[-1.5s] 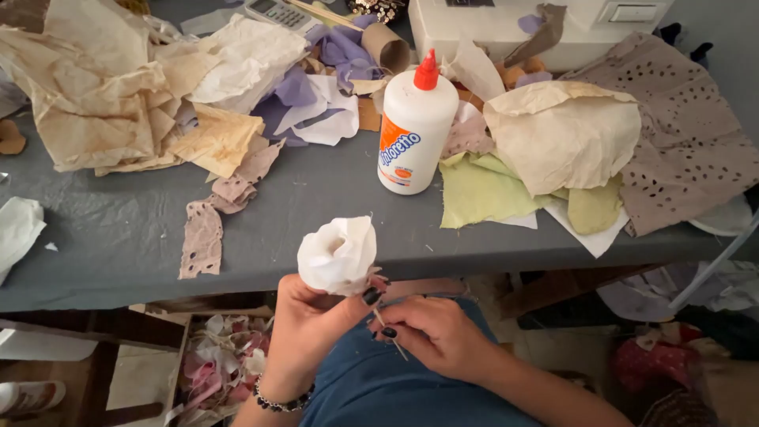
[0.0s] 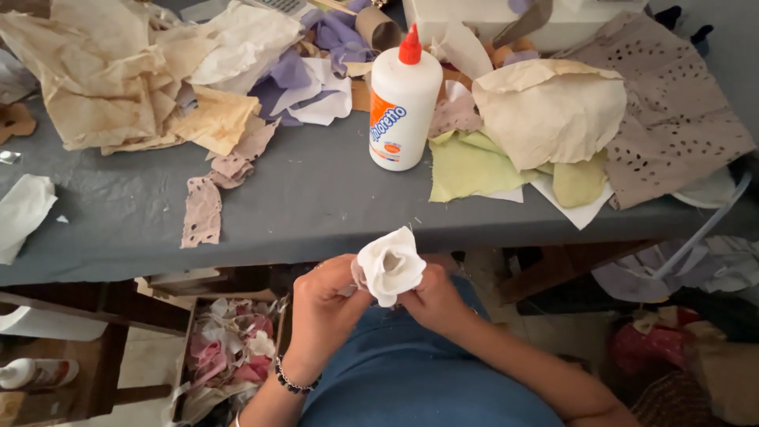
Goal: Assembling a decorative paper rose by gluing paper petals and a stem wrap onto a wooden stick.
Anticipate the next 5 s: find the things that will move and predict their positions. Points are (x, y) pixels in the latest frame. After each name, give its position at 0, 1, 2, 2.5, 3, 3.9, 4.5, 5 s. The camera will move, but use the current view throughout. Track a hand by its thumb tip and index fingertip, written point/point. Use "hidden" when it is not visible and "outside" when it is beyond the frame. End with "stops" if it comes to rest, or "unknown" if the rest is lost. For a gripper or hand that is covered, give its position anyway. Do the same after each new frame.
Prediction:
white rose on a wooden stick: (389, 268) (372, 236) (283, 254) (189, 101) (113, 172) (115, 179) stops
beige stained paper strip: (217, 120) (217, 120) (217, 120) (217, 120) (217, 120) (243, 109) (132, 32) outside
left hand: (378, 280)/(368, 294) (377, 274)/(376, 282) (341, 305)/(342, 263) (215, 244)/(221, 222) (123, 247)/(142, 237) (246, 124)/(223, 101) outside outside
right hand: (393, 286)/(397, 295) (380, 292)/(374, 294) (377, 285)/(367, 289) (308, 155)/(285, 140) (236, 180)/(212, 174) (242, 83)/(237, 82) (240, 123)/(231, 106) (229, 107)/(261, 7)

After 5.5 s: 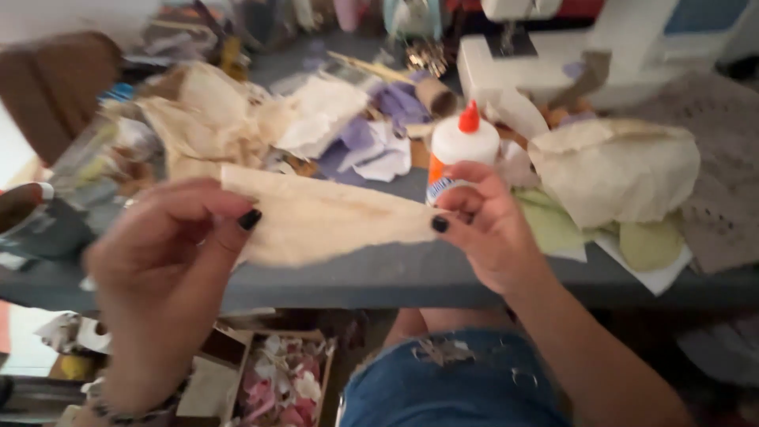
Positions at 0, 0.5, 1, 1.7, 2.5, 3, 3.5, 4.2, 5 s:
beige stained paper strip: (326, 218) (433, 258) (417, 249) (411, 250) (420, 249) (411, 243) (409, 253) stops
left hand: (243, 216)/(240, 206) (368, 263)/(369, 237) (378, 278)/(381, 251) (369, 262)/(367, 262) (355, 241)/(360, 227) (454, 297)/(448, 243) (456, 337)/(446, 244) (398, 307)/(368, 242) (418, 280)/(415, 238)
right hand: (442, 223)/(452, 175) (516, 223)/(529, 193) (455, 293)/(457, 255) (487, 271)/(477, 250) (474, 245)/(482, 220) (472, 247)/(482, 219) (472, 260)/(480, 232) (437, 327)/(452, 239) (398, 343)/(399, 242)

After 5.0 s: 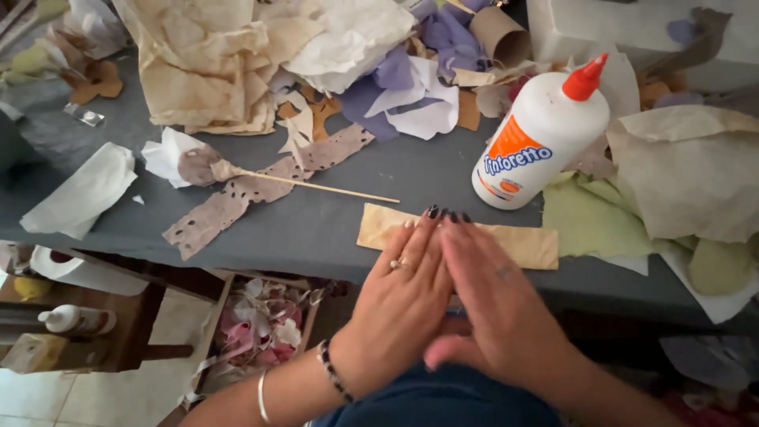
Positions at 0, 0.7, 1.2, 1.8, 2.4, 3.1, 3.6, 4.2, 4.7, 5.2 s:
white glue bottle with red nozzle: (537, 141) (537, 141) (537, 141) (434, 196) (638, 241) (490, 165) (483, 159) (497, 149) (479, 178) (465, 162)
left hand: (452, 284)/(457, 233) (398, 304)/(374, 223) (402, 286)/(386, 236) (479, 267)/(409, 146) (519, 398)/(512, 284) (430, 342)/(399, 263) (431, 338)/(396, 257) (425, 339)/(395, 262) (427, 342)/(400, 264) (425, 337)/(395, 260)
right hand: (425, 365)/(444, 242) (482, 334)/(522, 242) (616, 190)/(620, 130) (454, 271)/(522, 121) (508, 276)/(549, 118) (480, 211)/(516, 137) (462, 188)/(505, 127) (460, 181)/(469, 181) (456, 220)/(500, 161) (434, 198)/(476, 134)

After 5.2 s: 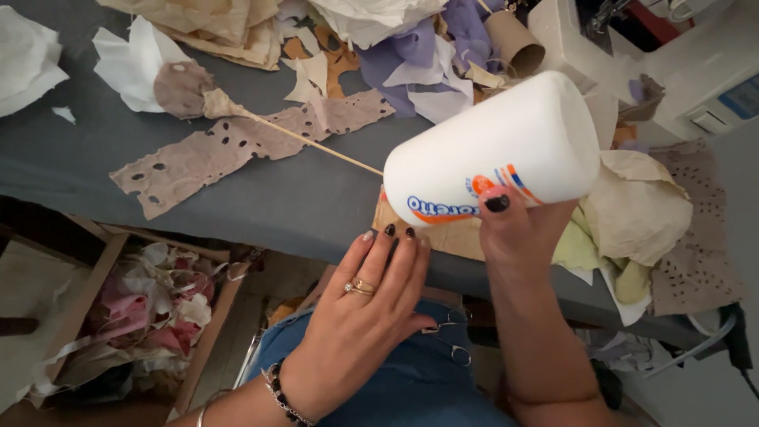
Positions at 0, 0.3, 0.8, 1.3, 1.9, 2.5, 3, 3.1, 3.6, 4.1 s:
white glue bottle with red nozzle: (492, 154) (521, 145) (494, 156) (519, 170) (547, 192) (578, 201) (598, 214) (612, 217) (615, 225) (650, 237)
left hand: (430, 325)/(428, 244) (439, 320)/(430, 241) (445, 320)/(428, 233) (446, 314)/(432, 233) (459, 307)/(444, 232) (495, 335)/(502, 251) (503, 331)/(509, 252) (502, 333)/(511, 253) (525, 352)/(550, 262) (527, 348)/(544, 266)
right hand: (492, 186)/(541, 130) (522, 174)/(564, 145) (496, 191)/(543, 129) (516, 198)/(557, 149) (550, 213)/(591, 176) (592, 229)/(625, 182) (612, 235)/(644, 201) (634, 245)/(655, 198) (631, 248)/(660, 208) (665, 262)/(705, 233)

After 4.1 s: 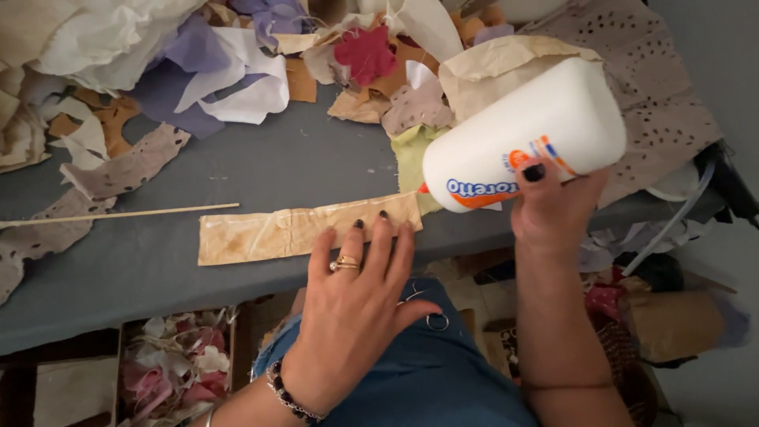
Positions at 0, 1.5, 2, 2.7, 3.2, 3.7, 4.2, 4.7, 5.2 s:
white rose on a wooden stick: (36, 222) (36, 222) (36, 222) (36, 222) (65, 210) outside (255, 229) (228, 245) (241, 227)
white glue bottle with red nozzle: (524, 138) (540, 151) (335, 95) (284, 106) stops
left hand: (434, 312)/(400, 228) (430, 314)/(400, 225) (422, 346)/(404, 276) outside outside outside (179, 234)/(194, 246) (131, 249)/(156, 271) (140, 242)/(163, 241)
right hand: (531, 166)/(576, 109) (561, 199)/(593, 121) (304, 115)/(256, 130) (324, 156)/(213, 201) (321, 316)/(352, 270) (384, 314)/(392, 291) (398, 264)/(406, 252) (337, 262)/(329, 257) (303, 290)/(299, 267)

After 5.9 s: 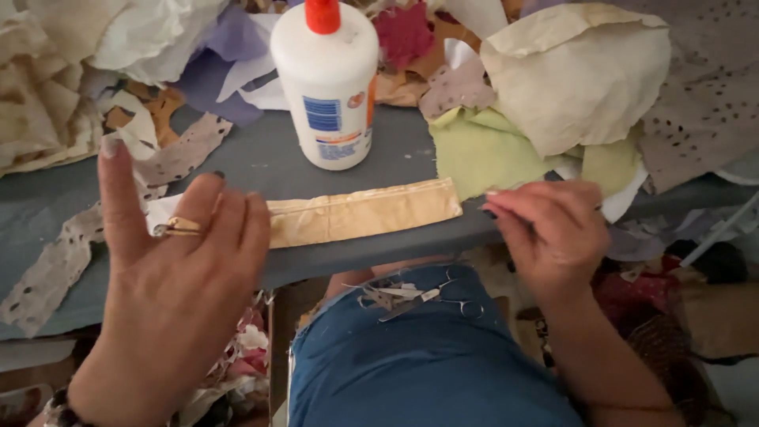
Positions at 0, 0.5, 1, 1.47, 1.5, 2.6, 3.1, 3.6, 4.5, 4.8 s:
white rose on a wooden stick: (277, 210) (275, 214) (159, 219) (168, 247) (168, 249) (162, 229) (167, 226) (170, 229) (188, 266) (162, 253)
beige stained paper strip: (356, 213) (356, 213) (359, 212) (359, 217) (358, 216) (347, 223) (347, 223) (315, 240) (308, 271) (280, 283)
left hand: (208, 219)/(233, 211) (213, 213)/(229, 216) (194, 234)/(218, 260) (210, 257)/(228, 257) (213, 259)/(228, 262) (218, 223)/(221, 234) (222, 219)/(221, 239) (217, 258)/(219, 232) (274, 292)/(275, 283) (239, 290)/(227, 284)
right hand: (488, 206)/(497, 195) (360, 259)/(351, 245) (303, 270)/(311, 243) (301, 261)/(314, 252) (299, 261)/(313, 252) (370, 216)/(367, 205) (290, 222)/(278, 204) (284, 221)/(279, 215) (272, 268)/(265, 265) (265, 267)/(254, 263)

